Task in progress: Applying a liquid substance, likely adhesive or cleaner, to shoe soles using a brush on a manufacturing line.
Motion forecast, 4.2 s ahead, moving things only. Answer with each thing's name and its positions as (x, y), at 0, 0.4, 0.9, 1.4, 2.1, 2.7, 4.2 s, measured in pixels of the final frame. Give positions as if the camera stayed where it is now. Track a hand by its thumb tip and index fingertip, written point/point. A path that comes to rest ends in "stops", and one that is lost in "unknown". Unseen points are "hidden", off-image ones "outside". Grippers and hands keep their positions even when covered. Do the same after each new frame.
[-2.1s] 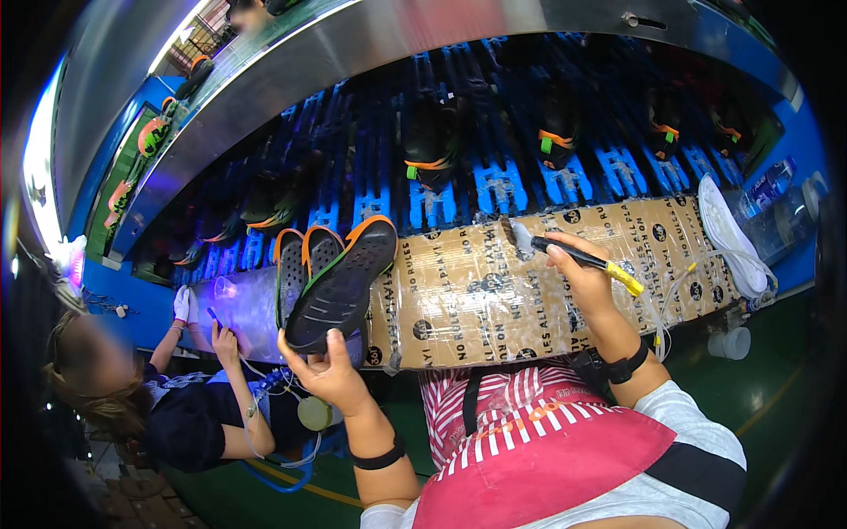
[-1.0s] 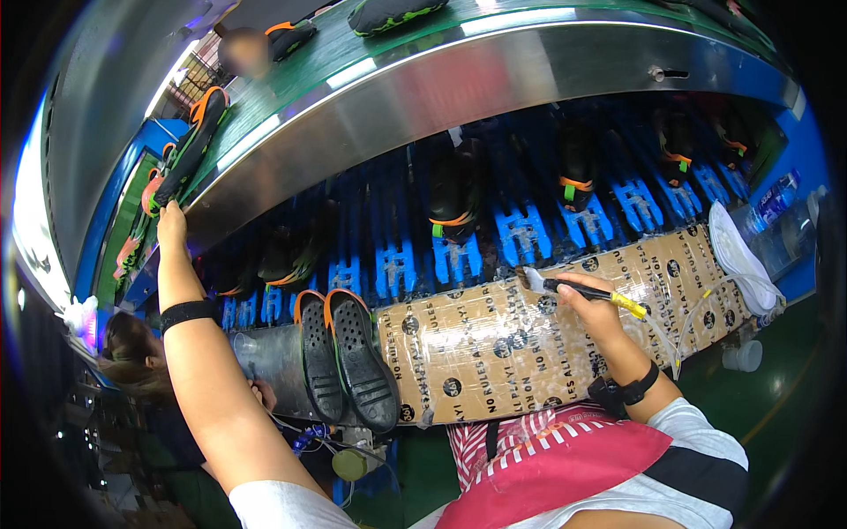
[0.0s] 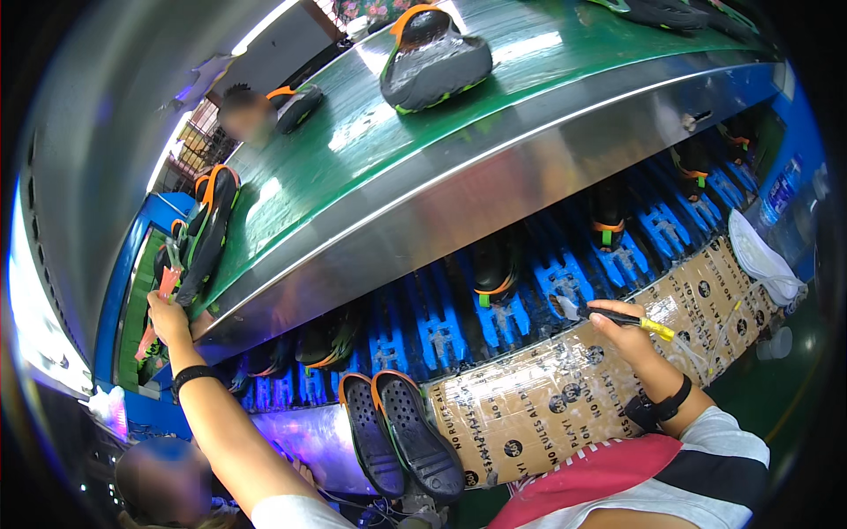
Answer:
black shoe sole with orange and green trim: (165, 268) (148, 325) (481, 447) (516, 449) (511, 454) (536, 456) (510, 467)
black and yellow glue brush with tube: (614, 316) (650, 327) (679, 302) (667, 344) (662, 387) (580, 491) (580, 526)
left hand: (169, 300)/(157, 292) (169, 368)/(152, 364) outside (498, 518)/(501, 490) (500, 478)/(542, 443) (527, 480)/(556, 446) (508, 491)/(536, 464)
right hand: (592, 318)/(589, 306) (628, 324)/(623, 311) (661, 299)/(651, 284) (651, 353)/(639, 336) (643, 398)/(635, 384) (559, 486)/(557, 480) outside

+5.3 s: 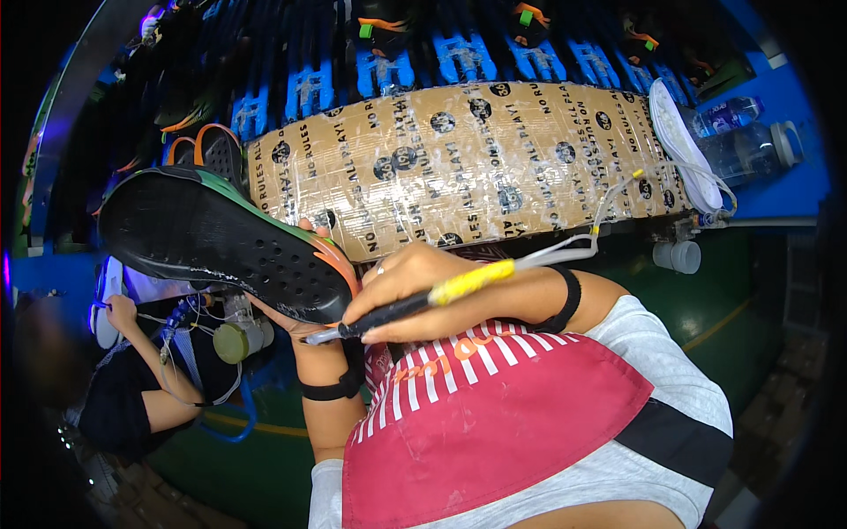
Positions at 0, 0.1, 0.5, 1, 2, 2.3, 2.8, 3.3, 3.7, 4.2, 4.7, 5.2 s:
black shoe sole with orange and green trim: (228, 245) (218, 244) (220, 213) (339, 184) (376, 204) (292, 178) (335, 251) (326, 246) (330, 249) (325, 255) (315, 255) (331, 266)
black and yellow glue brush with tube: (404, 307) (400, 295) (405, 313) (427, 320) (425, 314) (449, 242) (472, 198) (415, 186) (350, 222) (367, 230) (365, 240) (360, 205)
left hand: (242, 289)/(270, 224) (236, 294)/(271, 224) (234, 286)/(293, 225) (282, 247)/(319, 226) (315, 233)/(345, 234) (269, 228)/(302, 199) (284, 261)/(340, 221) (310, 270)/(365, 232) (300, 303)/(350, 265) (307, 296)/(355, 259) (310, 295)/(356, 258) (314, 287)/(359, 249)
right hand: (374, 341)/(356, 328) (367, 322)/(350, 306) (384, 323)/(356, 315) (399, 332)/(376, 330) (403, 331)/(378, 326) (418, 268)/(401, 244) (443, 213)/(432, 181) (356, 185)/(355, 166) (307, 223)/(309, 197) (315, 239)/(308, 207) (322, 245)/(322, 218) (320, 215)/(322, 192)

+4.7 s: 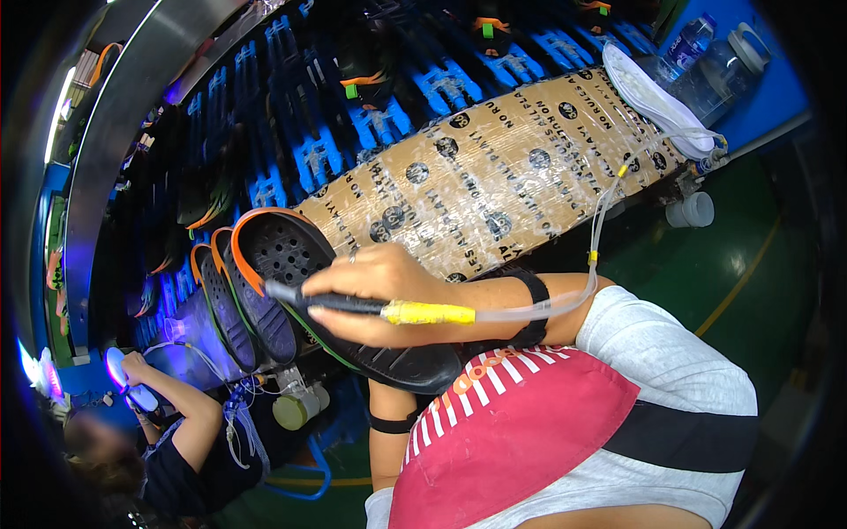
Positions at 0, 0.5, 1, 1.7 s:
black shoe sole with orange and green trim: (341, 321) (358, 327) (356, 309) (325, 279)
black and yellow glue brush with tube: (361, 305) (345, 280) (358, 262) (377, 322)
left hand: (345, 357)/(380, 315) (346, 349)/(380, 306) (347, 343)/(380, 302) (334, 317)/(359, 273)
right hand: (326, 318)/(321, 297) (314, 297)/(313, 277) (319, 269)/(317, 247) (347, 334)/(338, 320)

